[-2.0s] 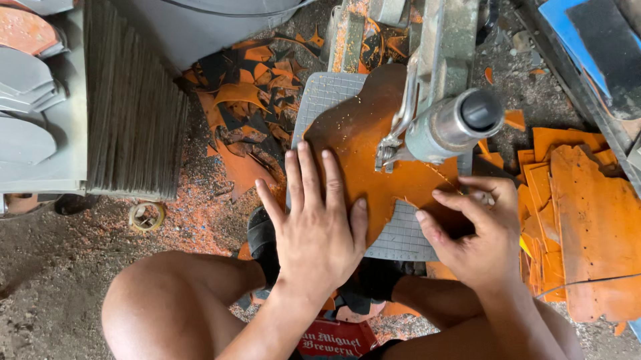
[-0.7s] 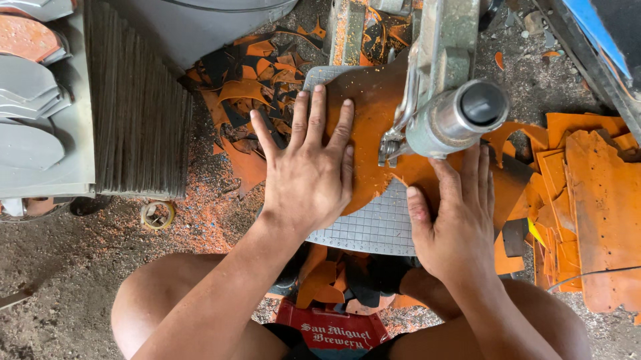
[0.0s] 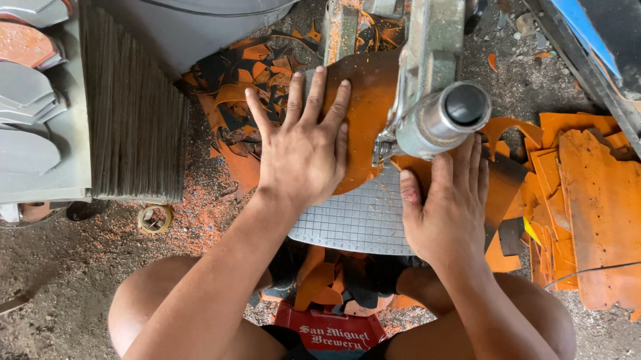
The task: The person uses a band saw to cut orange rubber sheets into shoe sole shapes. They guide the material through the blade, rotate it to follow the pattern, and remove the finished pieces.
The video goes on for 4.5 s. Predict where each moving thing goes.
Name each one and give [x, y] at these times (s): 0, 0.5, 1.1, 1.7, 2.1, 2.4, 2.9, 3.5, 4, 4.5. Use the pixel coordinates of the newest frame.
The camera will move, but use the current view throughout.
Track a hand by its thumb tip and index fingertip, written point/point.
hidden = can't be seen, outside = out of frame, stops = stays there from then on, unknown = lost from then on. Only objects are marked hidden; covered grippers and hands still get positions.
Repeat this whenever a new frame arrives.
orange and black rubber sheet: [366, 120] [368, 112] [330, 124] [345, 183] [361, 183] [360, 176] [362, 170] [356, 161] [356, 156] [357, 152]
left hand: [337, 125]/[343, 81] [338, 117]/[339, 69] [301, 173]/[279, 116] [378, 262]/[332, 206] [410, 249]/[379, 210] [393, 236]/[384, 199] [396, 234]/[377, 190] [397, 266]/[343, 211] [382, 259]/[343, 192] [382, 253]/[344, 188]
right hand: [405, 174]/[442, 137] [403, 161]/[441, 114] [414, 244]/[432, 242] [401, 281]/[411, 237] [439, 265]/[441, 208] [448, 241]/[443, 197] [434, 252]/[433, 210] [425, 245]/[424, 222] [402, 238]/[406, 216] [397, 245]/[405, 214]

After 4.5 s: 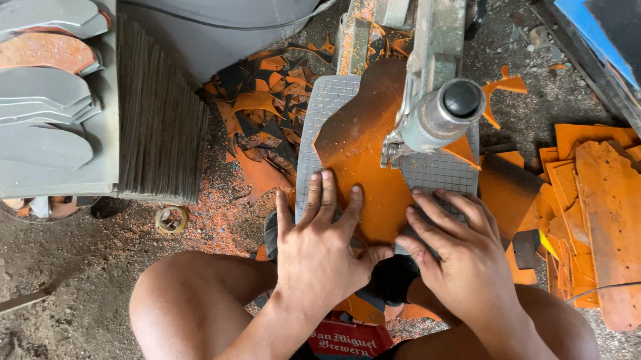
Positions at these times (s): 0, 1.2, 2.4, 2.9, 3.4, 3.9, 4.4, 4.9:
orange and black rubber sheet: [366, 153] [368, 141] [371, 124] [371, 117] [367, 112] [362, 111] [358, 114] [342, 126]
left hand: [389, 251]/[353, 187] [384, 238]/[358, 180] [384, 222]/[360, 162] [386, 215]/[360, 154] [390, 207]/[360, 152] [349, 202]/[344, 163] [347, 184]/[342, 137] [360, 193]/[341, 145]
right hand: [404, 244]/[412, 214] [405, 218]/[412, 204] [404, 199]/[412, 185] [406, 193]/[414, 177] [407, 186]/[414, 169] [379, 218]/[404, 195] [388, 205]/[413, 189] [408, 197]/[421, 177]

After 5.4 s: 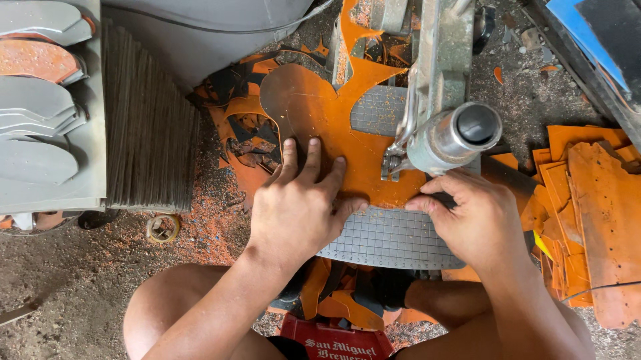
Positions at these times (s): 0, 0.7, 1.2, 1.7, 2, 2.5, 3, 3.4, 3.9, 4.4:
orange and black rubber sheet: [335, 140] [335, 132] [332, 129] [334, 169] [339, 195] [357, 212] [363, 216] [366, 212] [369, 202] [369, 190]
left hand: [364, 204]/[339, 160] [365, 194]/[340, 152] [367, 191]/[338, 147] [328, 180]/[285, 90] [335, 218]/[286, 149] [332, 250]/[287, 190] [349, 262]/[308, 210] [347, 272]/[341, 270] [344, 255]/[341, 261] [343, 239]/[341, 247]
right hand: [417, 202]/[423, 191] [416, 189]/[425, 173] [412, 186]/[425, 164] [432, 171]/[429, 153] [407, 206]/[413, 180] [378, 276]/[399, 230] [393, 282]/[406, 224] [395, 275]/[407, 221] [393, 263]/[407, 210] [394, 251]/[410, 203]

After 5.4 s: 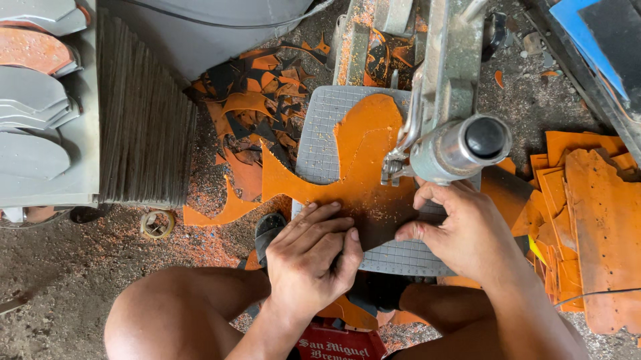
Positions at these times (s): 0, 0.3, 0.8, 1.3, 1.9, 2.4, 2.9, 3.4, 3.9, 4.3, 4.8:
orange and black rubber sheet: [366, 172] [364, 169] [360, 167] [358, 167] [354, 159] [358, 178] [358, 173] [357, 165] [358, 158] [358, 153] [355, 150]
left hand: [353, 227]/[346, 236] [366, 234]/[357, 245] [388, 243]/[377, 251] [400, 239]/[389, 244] [399, 221]/[390, 223] [350, 273]/[336, 209] [338, 276]/[329, 195] [342, 265]/[338, 182] [346, 258]/[338, 173] [352, 254]/[338, 169] [362, 249]/[336, 169]
right hand: [399, 235]/[422, 203] [407, 227]/[424, 197] [418, 209]/[434, 186] [422, 204]/[437, 183] [423, 194]/[435, 177] [418, 208]/[427, 185] [399, 220]/[412, 194] [401, 207]/[413, 183] [402, 198]/[411, 174] [405, 194]/[412, 173] [408, 188]/[411, 159]

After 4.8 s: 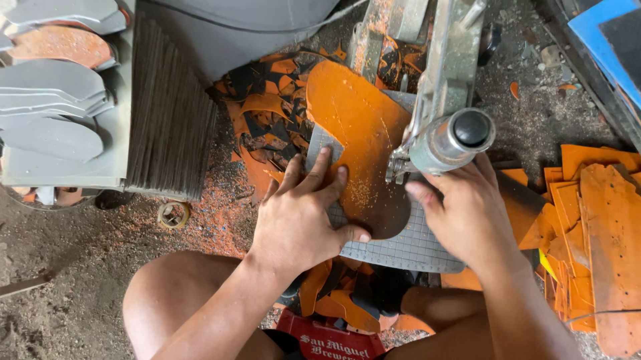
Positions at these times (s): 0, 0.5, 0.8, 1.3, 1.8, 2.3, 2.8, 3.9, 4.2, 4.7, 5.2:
orange and black rubber sheet: [363, 148] [358, 146] [354, 144] [352, 136] [346, 138] [346, 141] [337, 144] [356, 197] [353, 200] [353, 197] [353, 187]
left hand: [364, 241]/[344, 165] [376, 239]/[343, 172] [381, 234]/[345, 168] [389, 226]/[342, 168] [397, 219]/[343, 170] [347, 223]/[335, 187] [378, 236]/[341, 197] [331, 216]/[281, 172] [343, 240]/[286, 181] [344, 227]/[309, 184] [338, 214]/[312, 175]
right hand: [411, 186]/[415, 159] [401, 232]/[407, 210] [404, 225]/[410, 203] [410, 216]/[420, 187] [421, 203]/[435, 175] [385, 216]/[403, 200] [403, 209]/[411, 193] [395, 244]/[411, 216] [392, 251]/[397, 226] [401, 240]/[401, 226] [402, 230]/[402, 217]

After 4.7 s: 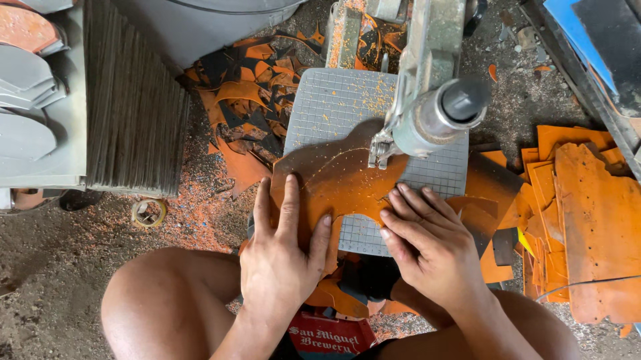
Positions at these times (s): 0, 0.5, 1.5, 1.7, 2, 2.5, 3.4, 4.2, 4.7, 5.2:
orange and black rubber sheet: [335, 185] [337, 176] [336, 153] [339, 146] [338, 143] [337, 134] [320, 161] [250, 157] [207, 155] [207, 155]
orange and black sole-shaped cutout: hidden hidden hidden hidden hidden hidden [334, 140] [328, 282] [362, 294] [362, 294]
jagged orange rubber offcut: hidden hidden hidden hidden hidden hidden [436, 154] [436, 154] [450, 140] [496, 74]
left hand: [328, 217]/[288, 173] [320, 204]/[291, 164] [323, 183]/[292, 144] [331, 185]/[300, 142] [332, 183]/[305, 139] [331, 173]/[307, 129] [268, 180]/[276, 183] [262, 157]/[240, 136] [266, 205]/[277, 201] [303, 250]/[297, 245]
right hand: [387, 227]/[387, 213] [387, 217]/[387, 204] [392, 196]/[396, 181] [395, 189]/[401, 178] [395, 184]/[402, 172] [396, 174]/[403, 161] [351, 241]/[362, 218] [375, 297]/[386, 268] [444, 172]/[456, 160] [630, 204]/[636, 195]

